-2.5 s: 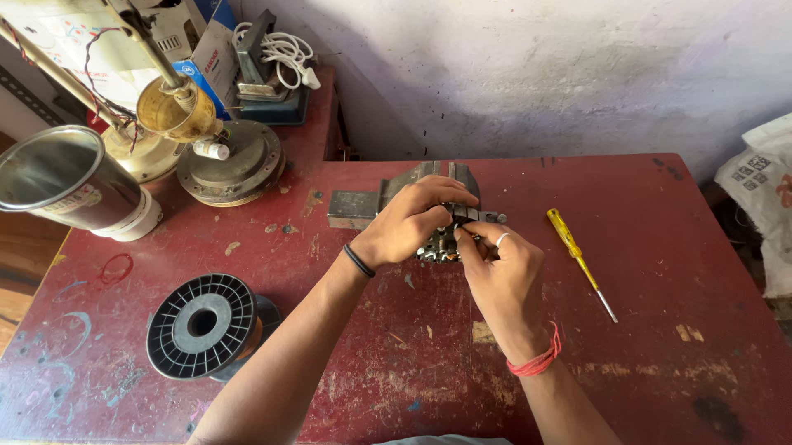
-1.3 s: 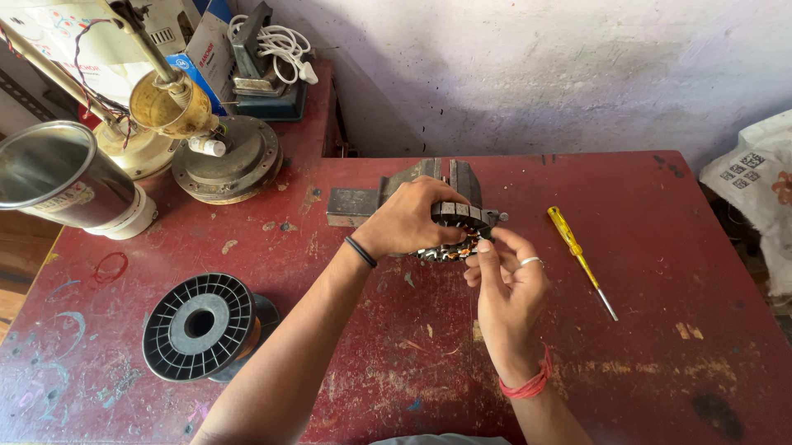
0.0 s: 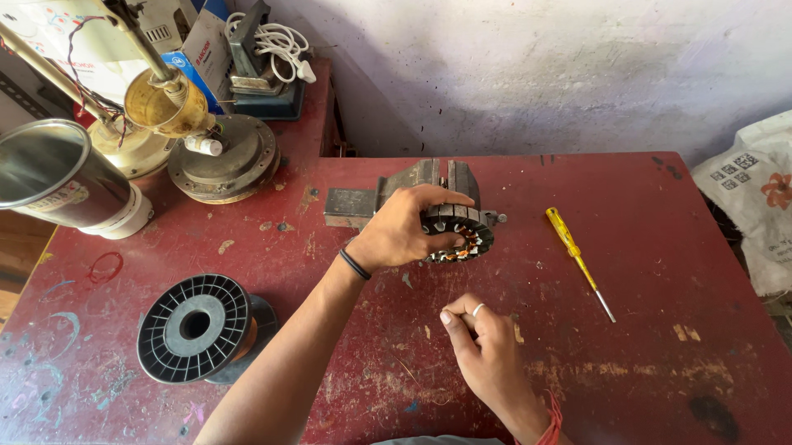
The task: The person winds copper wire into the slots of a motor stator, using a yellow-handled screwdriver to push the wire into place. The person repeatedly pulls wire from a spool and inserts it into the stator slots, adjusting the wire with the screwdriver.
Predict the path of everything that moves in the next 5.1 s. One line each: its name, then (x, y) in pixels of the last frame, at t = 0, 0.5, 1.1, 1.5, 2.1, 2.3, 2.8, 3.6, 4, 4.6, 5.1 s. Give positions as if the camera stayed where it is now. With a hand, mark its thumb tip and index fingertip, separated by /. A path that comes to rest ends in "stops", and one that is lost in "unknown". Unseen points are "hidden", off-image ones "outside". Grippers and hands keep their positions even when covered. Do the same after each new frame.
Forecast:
strand of copper wire: (443, 307) (447, 344) (437, 327) (435, 321) (481, 241) (492, 211) (478, 202) (465, 258) (449, 350) (422, 324) (422, 324)
left hand: (461, 245)/(471, 203) (458, 237)/(464, 199) (436, 226)/(459, 188) (418, 256)/(449, 217) (458, 262)/(457, 244) (442, 239)/(457, 196) (456, 225)/(466, 201) (453, 238)/(458, 212) (458, 239)/(470, 201) (457, 232)/(454, 197) (398, 277)/(385, 257)
right hand: (445, 313)/(445, 324) (476, 276)/(490, 250) (464, 230)/(480, 191) (459, 262)/(463, 256) (492, 242)/(484, 242) (497, 208)/(494, 207) (482, 206)/(486, 198) (470, 262)/(466, 251) (451, 307)/(446, 300) (486, 304)/(487, 295) (582, 293)/(591, 277)

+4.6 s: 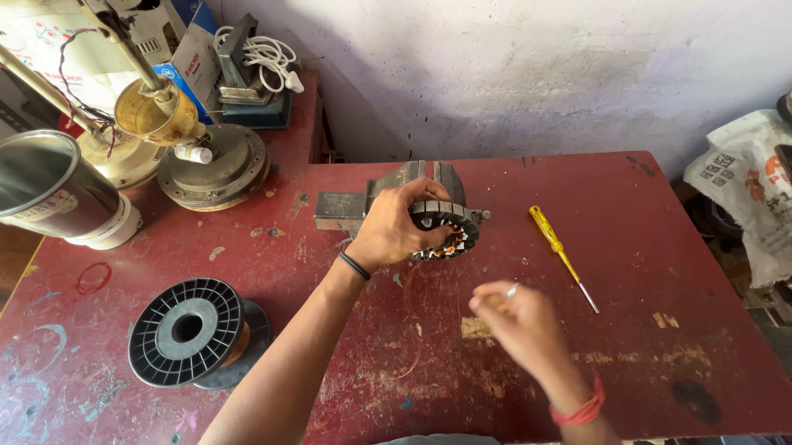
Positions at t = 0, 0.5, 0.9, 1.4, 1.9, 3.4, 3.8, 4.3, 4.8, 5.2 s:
yellow-handled screwdriver: (557, 247) (553, 250) (547, 242) (518, 307) (478, 319) (452, 326) (558, 319) (560, 276) (528, 186) (506, 161)
left hand: (448, 233)/(444, 199) (391, 278)/(378, 260) (411, 312)/(410, 319) (412, 313)/(404, 329) (414, 316)/(405, 331) (459, 245)/(474, 186) (458, 241)/(465, 196) (432, 256)/(431, 225) (399, 249)/(403, 213) (404, 240)/(405, 203)
right hand: (477, 305)/(478, 296) (571, 292)/(579, 277) (526, 291)/(524, 288) (481, 263)/(491, 258) (466, 259)/(478, 266) (464, 271)/(474, 278) (531, 260)/(537, 255) (518, 242)/(516, 223) (476, 208)/(467, 209) (464, 198)/(457, 199)

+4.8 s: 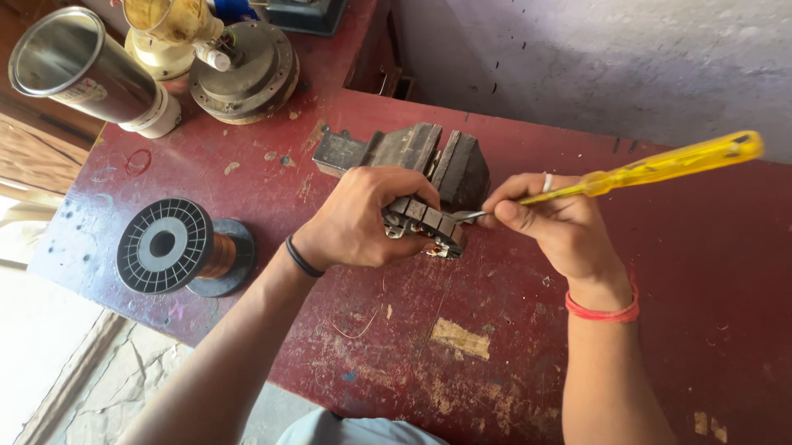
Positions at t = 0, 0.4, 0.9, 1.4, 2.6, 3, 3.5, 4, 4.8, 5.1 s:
yellow-handled screwdriver: (596, 184) (567, 157) (583, 145) (504, 320) (472, 336) (487, 338) (482, 318) (525, 350) (611, 316) (532, 309)
strand of copper wire: (377, 309) (377, 309) (377, 309) (377, 309) (377, 309) (377, 309) (377, 309) (377, 309) (377, 309) (459, 309)
left hand: (424, 243)/(430, 206) (429, 233)/(434, 196) (449, 239)/(463, 210) (441, 223)/(458, 196) (458, 240)/(462, 213) (460, 241)/(466, 212) (460, 244)/(484, 210) (462, 241)/(472, 214) (410, 260)/(380, 239) (439, 320)/(445, 334)
right hand: (505, 206)/(495, 206) (493, 194)/(485, 195) (519, 171)/(508, 177) (469, 246)/(476, 240) (469, 271)/(474, 258) (474, 267)/(478, 259) (468, 255)/(474, 248) (483, 272)/(488, 268) (551, 294)/(548, 316) (516, 320)/(526, 328)

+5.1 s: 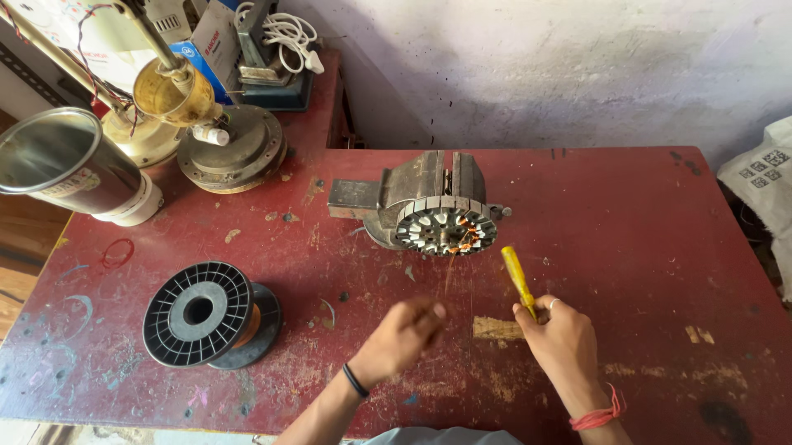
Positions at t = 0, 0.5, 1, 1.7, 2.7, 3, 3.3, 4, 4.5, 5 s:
yellow-handled screwdriver: (527, 300) (493, 295) stops
black spool of copper wire: (208, 315) (208, 315) (208, 315) (208, 315) (208, 315) (208, 315) (208, 315) (210, 309) (329, 297) (324, 304)
strand of copper wire: (443, 303) (467, 317) (460, 299) (486, 225) (474, 241) (457, 254) (443, 283) (432, 283) hidden hidden
left hand: (437, 313)/(444, 326) (455, 395)/(451, 390) (448, 286)/(467, 268) (467, 218)/(483, 207) (457, 227)/(468, 201) (447, 234)/(460, 203) (442, 236)/(457, 172) (265, 329)/(226, 276) (306, 294)/(307, 231) (302, 316)/(305, 235)
right hand: (518, 310)/(530, 319) (472, 279)/(471, 266) (465, 293)/(458, 289) (493, 202)/(491, 201) (475, 233)/(473, 229) (457, 247)/(455, 245) (436, 286)/(435, 282) (431, 317)/(429, 308) (437, 309)/(433, 276) (392, 367)/(404, 263)

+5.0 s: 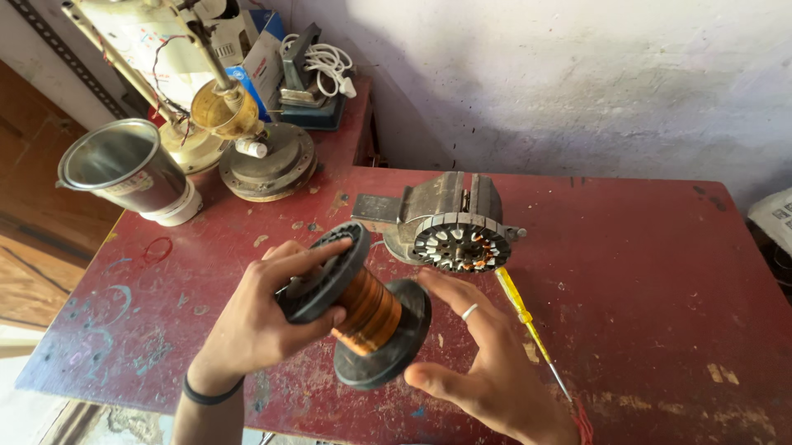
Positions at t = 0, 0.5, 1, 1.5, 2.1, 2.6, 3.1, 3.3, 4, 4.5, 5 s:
black spool of copper wire: (356, 307) (297, 253) (266, 284) (242, 328) (174, 301) (265, 359) (282, 369) stops
strand of copper wire: hidden hidden (489, 328) (546, 336) (585, 317) (546, 332) (491, 270) (471, 266) (481, 285) (473, 299) (509, 257)
left hand: (332, 318)/(341, 242) (249, 251)/(267, 216) (248, 292)/(227, 248) (232, 333)/(216, 277) (175, 303)/(118, 271) (297, 372)/(248, 312) (437, 252)/(439, 183) (492, 260)/(516, 194) (497, 249)/(511, 216) (479, 247)/(515, 218) (457, 243)/(484, 214)
right hand: (417, 373)/(431, 276) (420, 354)/(404, 372) (532, 334)/(537, 349) (573, 326)/(577, 346) (594, 326)/(598, 344) (555, 338)/(564, 362) (502, 271)/(511, 262) (476, 270)/(489, 265) (484, 288)/(485, 289) (476, 303)/(479, 306) (515, 263)/(513, 258)

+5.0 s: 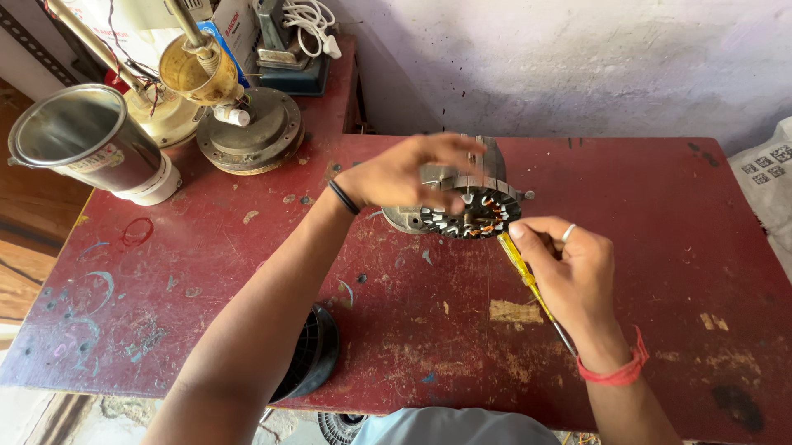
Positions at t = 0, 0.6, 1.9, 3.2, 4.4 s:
strand of copper wire: (510, 225) (512, 203) (522, 176) (510, 211) (498, 235)
left hand: (456, 213)/(483, 182) (433, 121)/(452, 108) (465, 212)/(510, 177) (482, 201)/(494, 181) (481, 221)/(480, 199)
right hand: (517, 230)/(513, 226) (517, 206)/(518, 198) (529, 179)/(535, 170) (517, 213)/(517, 212) (509, 232)/(507, 241)

